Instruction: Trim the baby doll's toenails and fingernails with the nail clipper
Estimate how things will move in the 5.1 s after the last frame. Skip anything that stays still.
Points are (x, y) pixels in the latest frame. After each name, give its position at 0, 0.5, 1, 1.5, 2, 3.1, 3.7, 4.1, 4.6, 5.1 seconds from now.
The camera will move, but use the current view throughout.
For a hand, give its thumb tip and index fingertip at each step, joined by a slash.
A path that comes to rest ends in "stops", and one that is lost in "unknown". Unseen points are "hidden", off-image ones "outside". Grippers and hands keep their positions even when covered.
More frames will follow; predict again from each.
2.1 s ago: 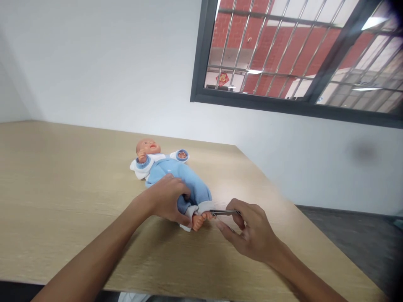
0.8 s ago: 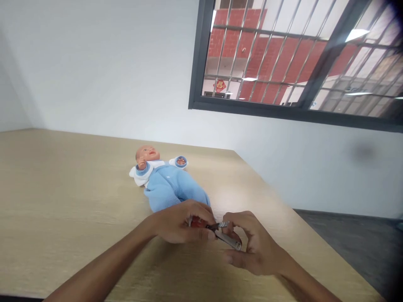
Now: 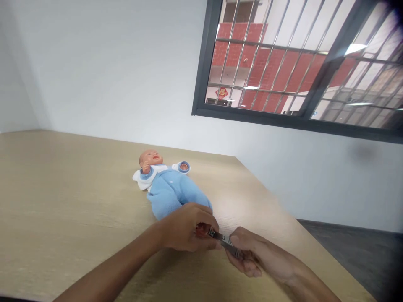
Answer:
metal nail clipper: (225, 242) (232, 254) (223, 252) (220, 250) (221, 250) (233, 254) (239, 226) (229, 243) (219, 246) (217, 247)
left hand: (218, 248)/(217, 238) (211, 233)/(212, 227) (208, 233)/(204, 228) (207, 231)/(204, 226) (205, 231)/(204, 226) (208, 232)/(204, 227) (207, 231)/(204, 226) (207, 233)/(205, 226) (208, 232)/(206, 226) (205, 231)/(203, 224)
right hand: (227, 236)/(242, 267) (239, 254)/(228, 286) (230, 243)/(224, 275) (226, 245)/(223, 278) (227, 249)/(226, 278) (232, 268)/(231, 259) (234, 234)/(240, 220) (222, 261)/(229, 244) (215, 262)/(218, 245) (212, 264)/(217, 244)

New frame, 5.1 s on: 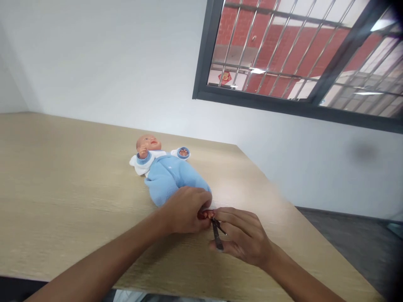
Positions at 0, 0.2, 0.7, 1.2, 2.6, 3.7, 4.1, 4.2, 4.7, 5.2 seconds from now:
metal nail clipper: (218, 232) (216, 233) (215, 233) (215, 232) (230, 207) (221, 205) (220, 202) (220, 202) (216, 203) (211, 201)
left hand: (206, 216)/(204, 210) (206, 217)/(203, 210) (207, 222)/(207, 198) (202, 233)/(211, 196) (202, 231)/(211, 197) (202, 231)/(210, 198) (201, 227)/(210, 200) (201, 227)/(211, 199) (200, 226)/(209, 201) (199, 226)/(205, 204)
right hand: (212, 248)/(218, 229) (210, 243)/(215, 232) (209, 242)/(212, 229) (210, 241)/(213, 229) (222, 215)/(227, 208) (218, 217)/(219, 208) (213, 214)/(217, 208) (215, 211)/(217, 209) (208, 216)/(213, 210) (203, 216)/(207, 210)

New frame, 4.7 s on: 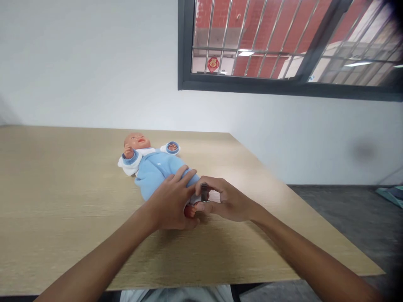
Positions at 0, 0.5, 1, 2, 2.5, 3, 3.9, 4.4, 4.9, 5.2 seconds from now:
left hand: (194, 218)/(201, 192) (194, 218)/(197, 195) (195, 219)/(199, 195) (195, 218)/(203, 189) (195, 217)/(202, 189) (196, 218)/(200, 191) (194, 215)/(200, 193) (199, 207)/(201, 189) (201, 206)/(200, 187) (196, 204)/(199, 186)
right hand: (197, 207)/(203, 200) (192, 208)/(197, 201) (191, 206)/(201, 205) (206, 204)/(202, 200) (204, 202)/(201, 205) (197, 205)/(201, 206) (194, 206)/(201, 204) (204, 202)/(204, 193) (211, 205)/(211, 193) (211, 204)/(212, 194)

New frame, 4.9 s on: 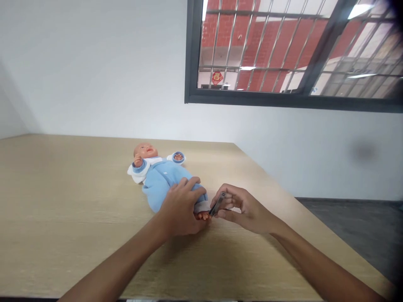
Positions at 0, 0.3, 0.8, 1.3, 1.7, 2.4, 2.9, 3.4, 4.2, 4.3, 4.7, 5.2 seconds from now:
metal nail clipper: (218, 205) (218, 205) (220, 209) (219, 209) (218, 209) (217, 210) (216, 210) (216, 213) (214, 219) (214, 217) (220, 207) (221, 212)
right hand: (217, 215)/(217, 203) (217, 215)/(218, 204) (221, 221)/(217, 209) (222, 221)/(216, 211) (219, 217)/(216, 211) (215, 218)/(215, 212) (214, 222)/(215, 211) (214, 225)/(215, 215) (210, 223)/(216, 221) (211, 224)/(216, 218) (220, 217)/(216, 208) (221, 226)/(213, 216)

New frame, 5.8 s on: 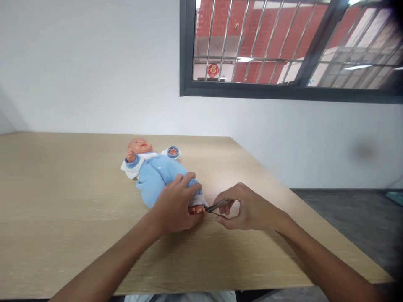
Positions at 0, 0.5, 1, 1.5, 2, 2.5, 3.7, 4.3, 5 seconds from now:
metal nail clipper: (217, 207) (217, 210) (216, 209) (216, 211) (215, 210) (212, 216) (214, 211) (216, 208) (217, 208)
right hand: (219, 218)/(215, 214) (217, 217)/(219, 218) (217, 218)/(215, 213) (215, 219)/(217, 213) (213, 217)/(217, 215) (210, 217)/(219, 216) (214, 215)/(226, 214) (217, 212)/(228, 211) (218, 213)/(229, 213)

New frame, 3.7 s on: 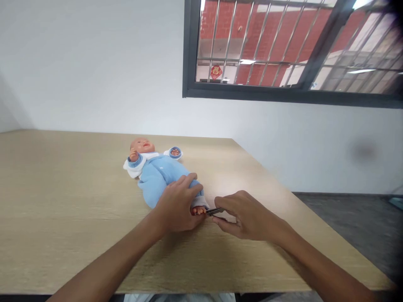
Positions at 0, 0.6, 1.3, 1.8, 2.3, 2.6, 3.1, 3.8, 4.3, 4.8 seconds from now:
baby doll in blue outfit: (162, 174) (161, 173) (161, 174) (167, 183) (184, 204) (186, 208) (186, 211) (188, 205) (193, 219) (189, 218)
metal nail clipper: (215, 212) (217, 209) (218, 210) (229, 198) (228, 197) (229, 200) (230, 194) (214, 208) (215, 199) (196, 172)
left hand: (202, 211)/(203, 192) (201, 209)/(203, 193) (203, 210)/(203, 195) (209, 243)/(211, 239) outside/(242, 300) (201, 220)/(200, 191) (205, 221)/(197, 192) (201, 199)/(206, 190) (203, 263)/(221, 239) (159, 195)/(169, 200)
right hand: (215, 216)/(228, 215) (219, 213)/(230, 213) (220, 215)/(230, 215) (225, 201)/(232, 200) (225, 201)/(226, 194) (227, 204)/(228, 199) (224, 199)/(223, 189) (214, 220)/(211, 203) (220, 206)/(211, 204) (200, 163)/(191, 175)

